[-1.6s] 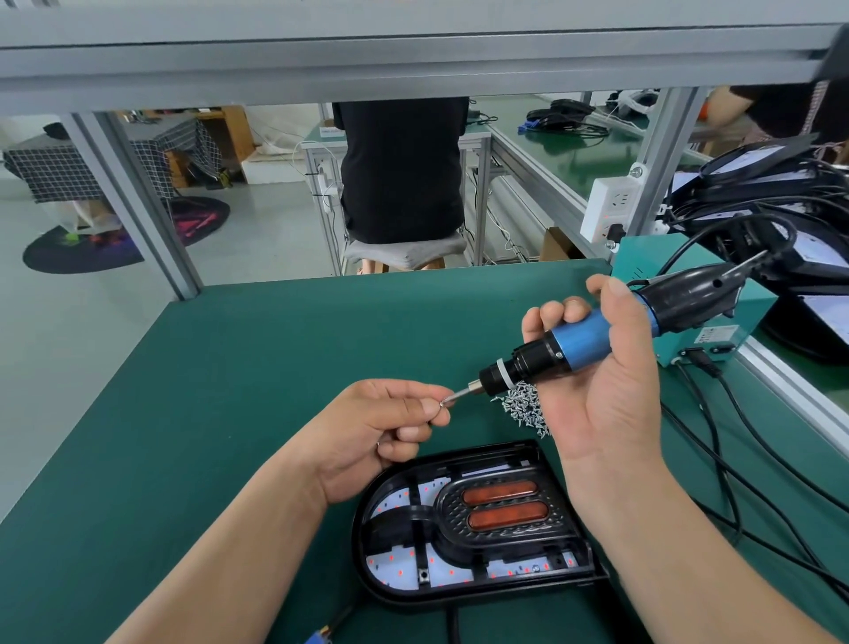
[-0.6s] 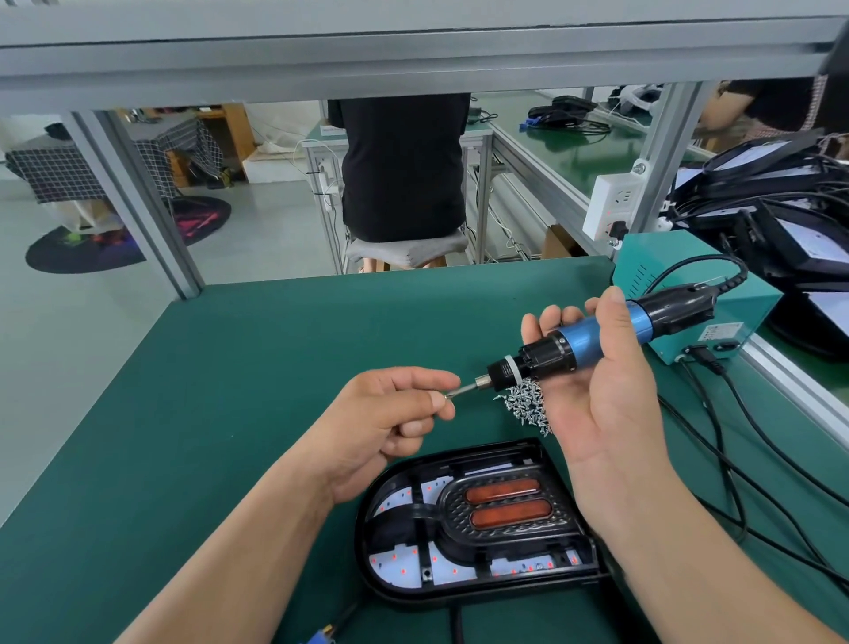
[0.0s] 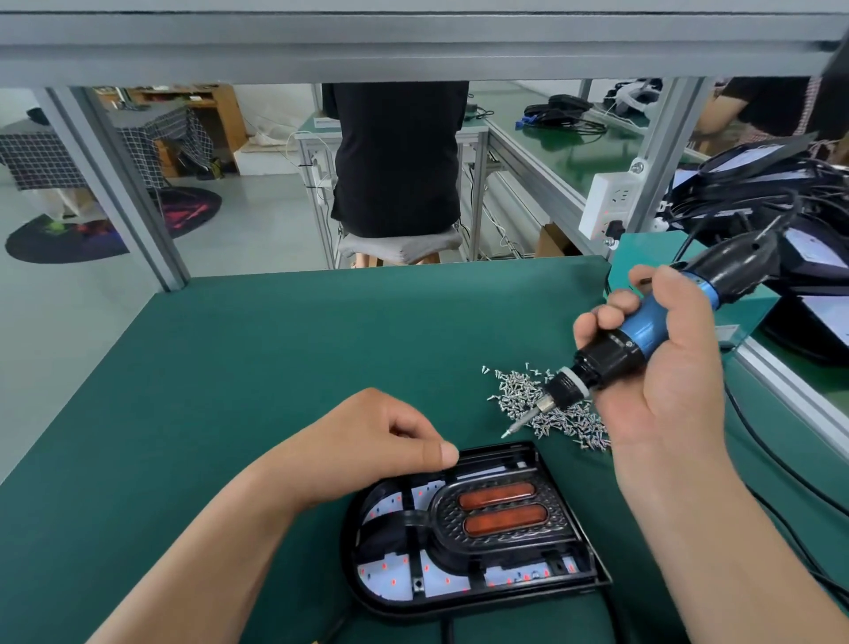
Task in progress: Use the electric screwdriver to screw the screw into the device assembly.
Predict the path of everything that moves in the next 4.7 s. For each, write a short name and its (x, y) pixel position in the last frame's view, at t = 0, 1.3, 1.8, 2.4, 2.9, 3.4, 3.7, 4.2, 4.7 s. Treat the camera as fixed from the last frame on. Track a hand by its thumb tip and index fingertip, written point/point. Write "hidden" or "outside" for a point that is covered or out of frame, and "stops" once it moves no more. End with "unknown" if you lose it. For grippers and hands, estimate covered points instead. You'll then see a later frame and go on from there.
blue and black electric screwdriver: (650, 325) (641, 310) (620, 301) (663, 322) (647, 336) (646, 335) (647, 335) (646, 335) (604, 335)
small silver screw: (507, 433) (516, 462) (517, 462) hidden hidden hidden hidden hidden hidden
left hand: (454, 452)/(441, 460) (458, 459)/(437, 468) (457, 456)/(437, 465) (459, 441)/(449, 451) (368, 356)/(367, 374) (377, 390)/(386, 365) (342, 369)/(341, 358) (393, 384)/(413, 374) (428, 410)/(439, 404)
right hand: (643, 274)/(634, 279) (595, 291)/(586, 275) (555, 298)/(575, 301) (629, 290)/(625, 264) (636, 294)/(630, 286) (634, 294)/(628, 286) (637, 295)/(632, 285) (636, 293)/(633, 286) (617, 279)/(599, 293)

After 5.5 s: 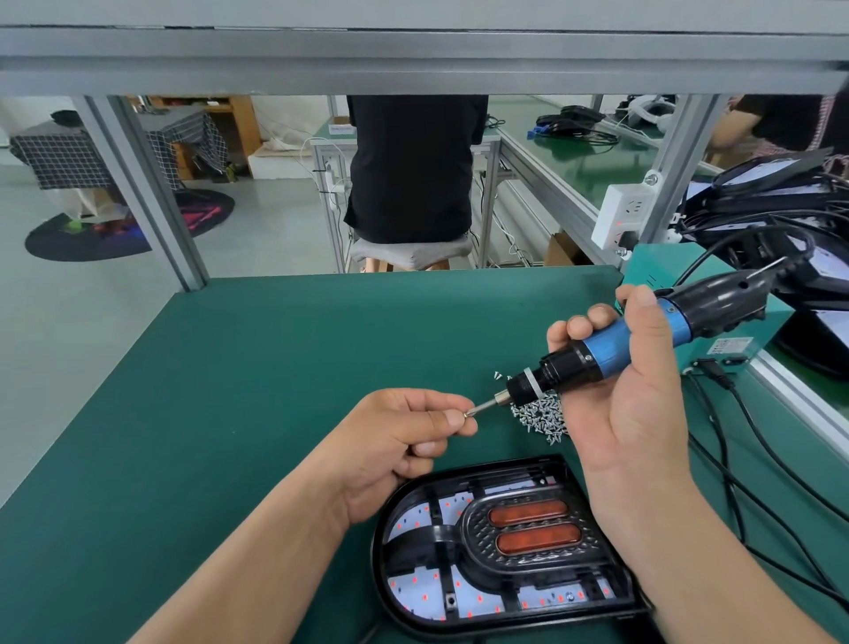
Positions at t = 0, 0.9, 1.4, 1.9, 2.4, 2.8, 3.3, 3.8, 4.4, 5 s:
blue and black electric screwdriver: (624, 343) (614, 341) (608, 342) (560, 350) (554, 357) (552, 358) (542, 359) (578, 355) (594, 352) (612, 348)
small silver screw: (466, 416) (465, 413) (456, 454) (442, 496) (439, 503) (438, 508) (436, 508) (433, 508) hidden hidden
left hand: (457, 426)/(466, 417) (456, 429)/(464, 415) (436, 451)/(420, 480) (437, 473)/(424, 489) (437, 470)/(421, 489) (440, 471)/(420, 488) (440, 469)/(419, 490) (438, 467)/(409, 488) (425, 397)/(431, 421) (436, 432)/(447, 429)
right hand: (627, 292)/(619, 304) (613, 293)/(604, 304) (592, 296)/(595, 290) (514, 339)/(516, 311) (506, 353)/(504, 315) (505, 356)/(503, 321) (486, 373)/(489, 344) (535, 348)/(534, 307) (571, 320)/(578, 298) (599, 309)/(608, 295)

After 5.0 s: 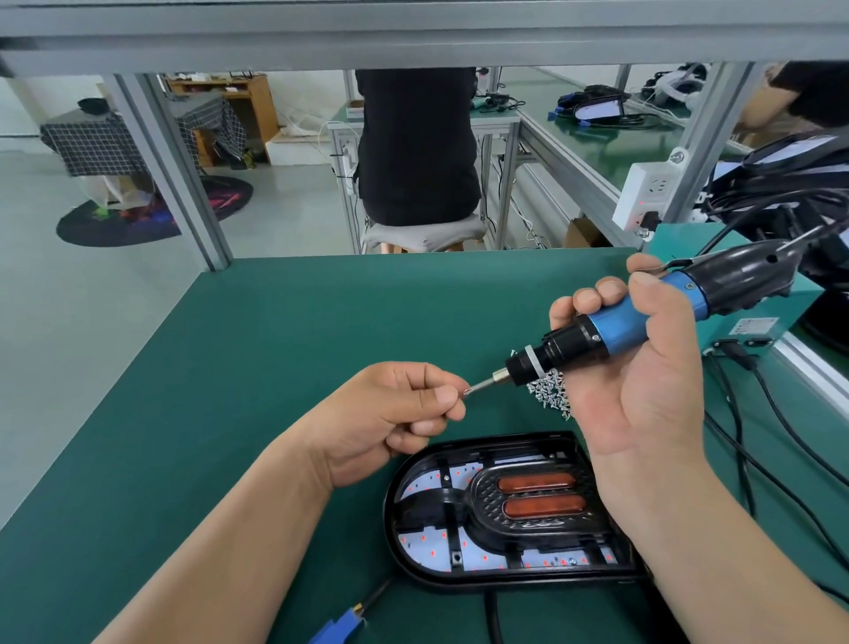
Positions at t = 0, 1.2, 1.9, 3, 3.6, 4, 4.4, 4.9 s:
blue and black electric screwdriver: (630, 321) (627, 321) (616, 321) (559, 350) (536, 373) (571, 358) (619, 329) (622, 327)
small silver screw: (463, 394) (460, 398) (457, 402) (457, 554) (451, 564) (449, 553) stops
left hand: (453, 403)/(465, 400) (454, 411)/(468, 398) (443, 403)/(462, 402) (471, 450)/(451, 462) (453, 451)/(430, 461) (471, 439)/(452, 456) (398, 374)/(416, 352) (439, 379)/(461, 385)
right hand: (619, 283)/(628, 268) (612, 282)/(624, 270) (620, 264)/(611, 277) (507, 361)/(487, 327) (470, 425)/(467, 376) (526, 367)/(491, 321) (604, 287)/(602, 273) (608, 284)/(612, 275)

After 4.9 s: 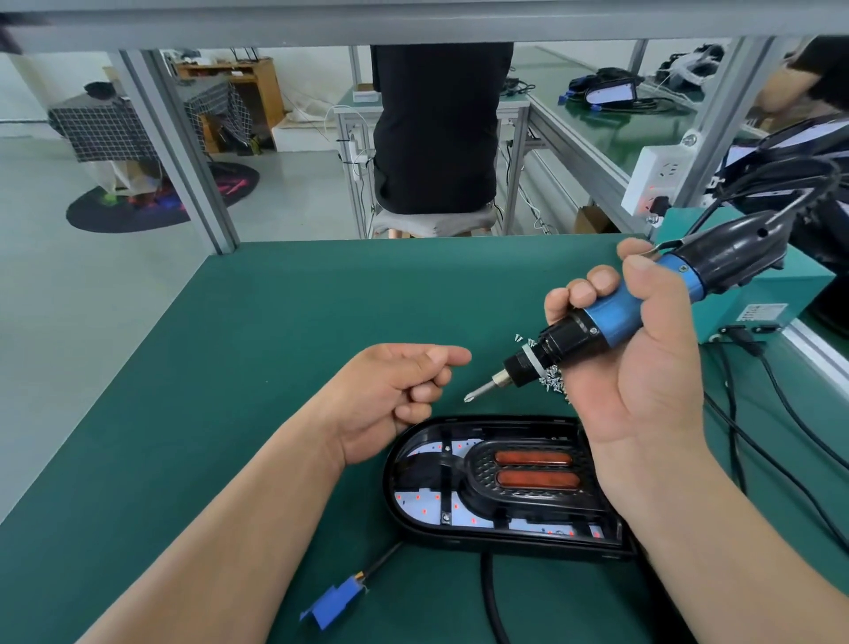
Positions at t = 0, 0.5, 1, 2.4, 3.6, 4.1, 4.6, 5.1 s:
blue and black electric screwdriver: (627, 308) (637, 305) (629, 306) (635, 302) (766, 343) (819, 350) (806, 364) (793, 364)
small silver screw: hidden (462, 372) (468, 381) (468, 372) (606, 531) (618, 534) (619, 548) (619, 554)
left hand: (443, 361)/(465, 367) (456, 379)/(473, 374) (460, 391)/(480, 380) (456, 379)/(473, 378) (495, 428)/(476, 435) (502, 425)/(473, 432) (506, 423)/(474, 431) (508, 423)/(478, 427)
right hand: (614, 265)/(619, 255) (631, 255)/(640, 259) (617, 261)/(629, 257) (643, 253)/(629, 267) (719, 309)/(697, 289) (736, 349)/(713, 299) (744, 364)/(684, 334) (731, 362)/(657, 324)

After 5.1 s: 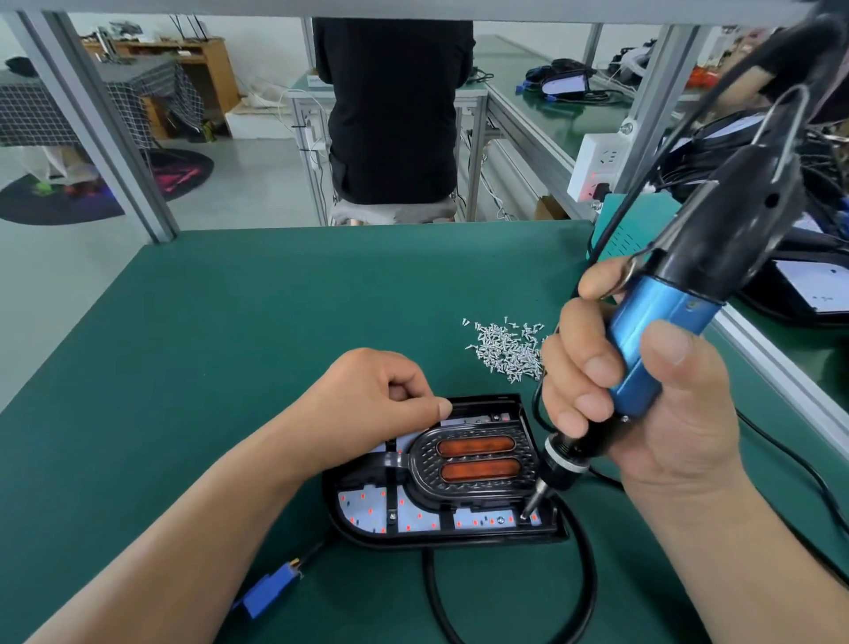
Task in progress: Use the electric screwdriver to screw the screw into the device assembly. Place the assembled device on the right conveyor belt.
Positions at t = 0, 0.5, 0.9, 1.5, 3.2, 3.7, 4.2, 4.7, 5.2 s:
blue and black electric screwdriver: (659, 325) (711, 301) (792, 298) (671, 309) (636, 342) stops
black lamp assembly with orange reflectors: (444, 471) (444, 471) (444, 471) (442, 465) (437, 404) (437, 402) (395, 335) (414, 336) (409, 312)
left hand: (446, 404)/(420, 410) (444, 407)/(414, 415) (446, 408)/(414, 418) (445, 408)/(415, 415) (412, 357)/(384, 385) (407, 349)/(381, 382) (378, 313)/(359, 356) (384, 297)/(382, 349) (352, 287)/(352, 322)
right hand: (619, 329)/(566, 298) (767, 237)/(658, 247) (847, 227)/(748, 244) (641, 298)/(645, 301) (411, 476)/(395, 471) unknown

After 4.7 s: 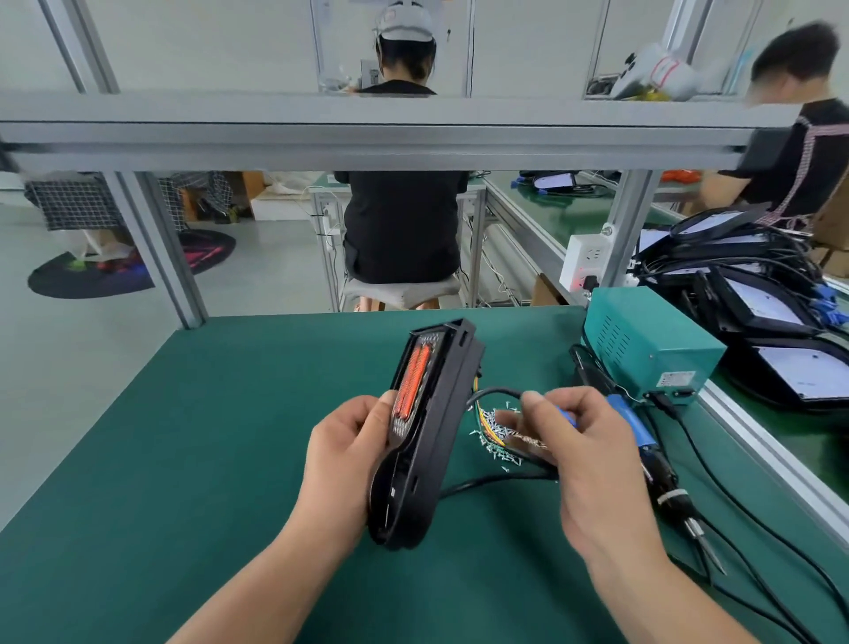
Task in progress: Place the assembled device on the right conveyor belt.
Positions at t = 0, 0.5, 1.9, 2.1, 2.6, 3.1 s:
black lamp assembly with orange reflectors: (422, 432) (419, 412) outside outside outside outside
left hand: (395, 392)/(392, 439) (367, 382)/(366, 414) (399, 412)/(404, 443) (403, 432)/(430, 484) (414, 419)/(423, 460) (379, 415)/(384, 432)
right hand: (527, 393)/(539, 410) (448, 445)/(455, 393) outside outside outside outside

